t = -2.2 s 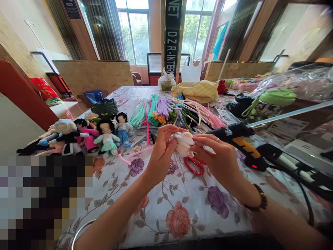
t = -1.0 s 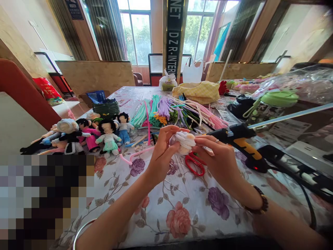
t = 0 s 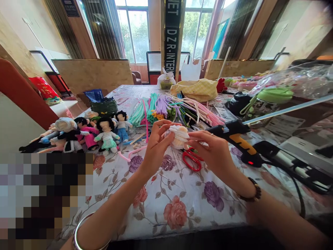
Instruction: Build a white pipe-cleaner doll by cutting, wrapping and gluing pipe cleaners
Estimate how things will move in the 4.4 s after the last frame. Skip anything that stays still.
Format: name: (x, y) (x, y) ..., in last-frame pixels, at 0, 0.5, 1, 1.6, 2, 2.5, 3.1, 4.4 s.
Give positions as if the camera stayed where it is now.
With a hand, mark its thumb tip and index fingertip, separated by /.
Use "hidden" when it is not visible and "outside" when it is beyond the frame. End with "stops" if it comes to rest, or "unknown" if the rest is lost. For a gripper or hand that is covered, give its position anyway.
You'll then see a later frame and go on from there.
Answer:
white pipe-cleaner doll: (178, 136) (177, 136) (160, 123) (134, 118) (136, 120) (139, 120) (166, 128) (178, 132)
white pipe cleaner piece: (200, 143) hidden hidden (163, 135) (162, 135) (159, 136) hidden hidden
white pipe cleaner piece: hidden hidden (169, 141) (169, 141) (160, 143) (179, 118) (185, 129) (205, 139)
left hand: (175, 132)/(171, 125) (175, 135)/(165, 121) (152, 118)/(154, 113) (132, 116)/(124, 116) (136, 119)/(128, 118) (142, 119)/(130, 116) (179, 139)/(167, 121) (186, 143)/(180, 123)
right hand: (189, 142)/(185, 139) (184, 141)/(186, 139) (169, 124)/(170, 123) (169, 126)/(170, 128) (159, 146)/(158, 147) (175, 115)/(178, 116) (181, 133)/(180, 133) (206, 127)/(208, 124)

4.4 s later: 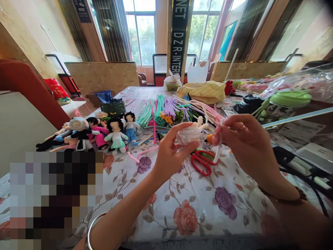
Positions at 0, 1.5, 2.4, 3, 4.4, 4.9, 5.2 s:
white pipe-cleaner doll: (190, 134) (190, 137) (194, 138) (197, 140) (201, 141) stops
white pipe cleaner piece: (219, 142) (216, 131) (208, 139) (209, 141) (219, 145) stops
left hand: (199, 145)/(193, 125) (194, 141)/(194, 129) (186, 140)/(186, 130) (187, 138)/(188, 130) (190, 145)/(188, 134) (194, 147)/(193, 136) (197, 148)/(199, 139)
right hand: (221, 130)/(224, 126) (217, 130)/(228, 120) (207, 140)/(209, 140) (209, 144)/(208, 146) (212, 146)/(211, 150) (212, 145)/(211, 149) (212, 144)/(212, 147)

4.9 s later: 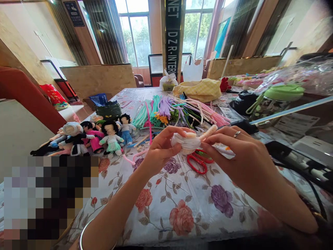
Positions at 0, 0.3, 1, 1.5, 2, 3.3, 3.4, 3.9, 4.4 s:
white pipe-cleaner doll: (188, 142) (188, 141) (193, 141) (186, 137) (152, 134) (139, 144) stops
white pipe cleaner piece: (211, 144) (210, 144) (211, 146) (208, 142) (191, 143) (185, 138) (182, 134) (175, 130) (177, 133)
red-handled scissors: (197, 160) (197, 160) (197, 160) (197, 160) (197, 160) (197, 160) (197, 160) (189, 157) (188, 158)
left hand: (185, 147)/(184, 137) (188, 148)/(190, 139) (190, 152)/(198, 143) (189, 146)/(191, 134) (158, 137)/(163, 133) (176, 141)/(175, 142) (171, 139)/(171, 140) (163, 136)/(165, 138) (166, 138)/(168, 139)
right hand: (204, 144)/(203, 148) (204, 143)/(205, 146) (203, 141)/(204, 145) (202, 138)/(202, 142) (195, 147)/(195, 150) (192, 140)/(193, 137) (192, 143)/(198, 146) (189, 159)/(193, 164) (179, 155)/(193, 165)

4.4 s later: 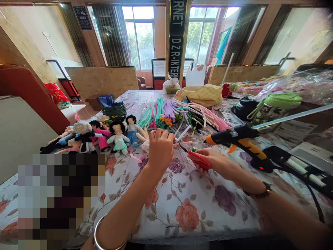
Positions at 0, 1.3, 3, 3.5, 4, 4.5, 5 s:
white pipe cleaner piece: (183, 134) (185, 136) (178, 143) (177, 143) (179, 143) (182, 143) (187, 141)
red-handled scissors: (195, 157) (195, 155) (194, 159) (194, 160) (193, 163) (193, 169) (193, 169)
left hand: (172, 138)/(174, 140) (175, 140)/(176, 141) (173, 144)/(176, 146) (171, 144)/(174, 146) (174, 140)/(175, 142) (182, 143)/(181, 144) (188, 141)/(184, 134)
right hand: (186, 154)/(198, 165) (187, 152)/(195, 163) (201, 159)/(201, 161) (191, 159)/(199, 165) (192, 165)/(202, 170) (193, 155)/(194, 158) (191, 147)/(192, 152)

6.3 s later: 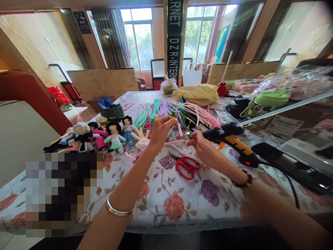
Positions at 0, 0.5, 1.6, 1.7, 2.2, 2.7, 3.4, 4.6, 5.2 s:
white pipe cleaner piece: (180, 129) (174, 134) (181, 135) (181, 135) (181, 135) (181, 135) (181, 136) (180, 134) (176, 132)
green lighter: (190, 137) (186, 148) (183, 152) (184, 152) (183, 152) (181, 152) (181, 153) (181, 152) (185, 150)
left hand: (178, 120)/(178, 124) (172, 125)/(172, 130) (180, 126)/(179, 131) (179, 126)/(179, 131) (180, 126)/(180, 130) (180, 126)/(179, 130) (179, 126)/(180, 130) (178, 125)/(178, 129) (175, 125)/(175, 128)
right hand: (191, 141)/(188, 141) (183, 145)/(185, 149) (183, 145)/(185, 152) (183, 145)/(185, 152) (183, 145)/(186, 152) (182, 146)/(185, 152) (182, 146)/(186, 151) (181, 144)/(184, 151) (190, 153)/(186, 147)

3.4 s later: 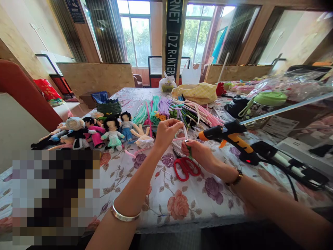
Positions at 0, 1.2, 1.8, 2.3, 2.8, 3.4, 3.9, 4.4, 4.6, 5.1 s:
white pipe cleaner piece: (185, 133) (184, 131) (180, 129) (174, 129) (172, 127) (175, 125) (173, 124) (174, 125) stops
red-handled scissors: (184, 164) (184, 164) (184, 164) (181, 164) (186, 154) (193, 149) stops
left hand: (184, 122)/(184, 127) (182, 122)/(182, 126) (179, 121)/(178, 124) (172, 120)/(172, 126) (171, 119)/(171, 123) (174, 116)/(173, 120) (170, 116)/(170, 119) (171, 117)/(171, 120) stops
right hand: (186, 143)/(189, 149) (184, 142)/(187, 148) (192, 151)/(187, 145) (176, 164)/(188, 166) (183, 154)/(185, 157) (183, 153)/(189, 151) (189, 150)/(192, 148) (189, 151)/(193, 148) (189, 150)/(193, 148) (181, 152)/(189, 150)

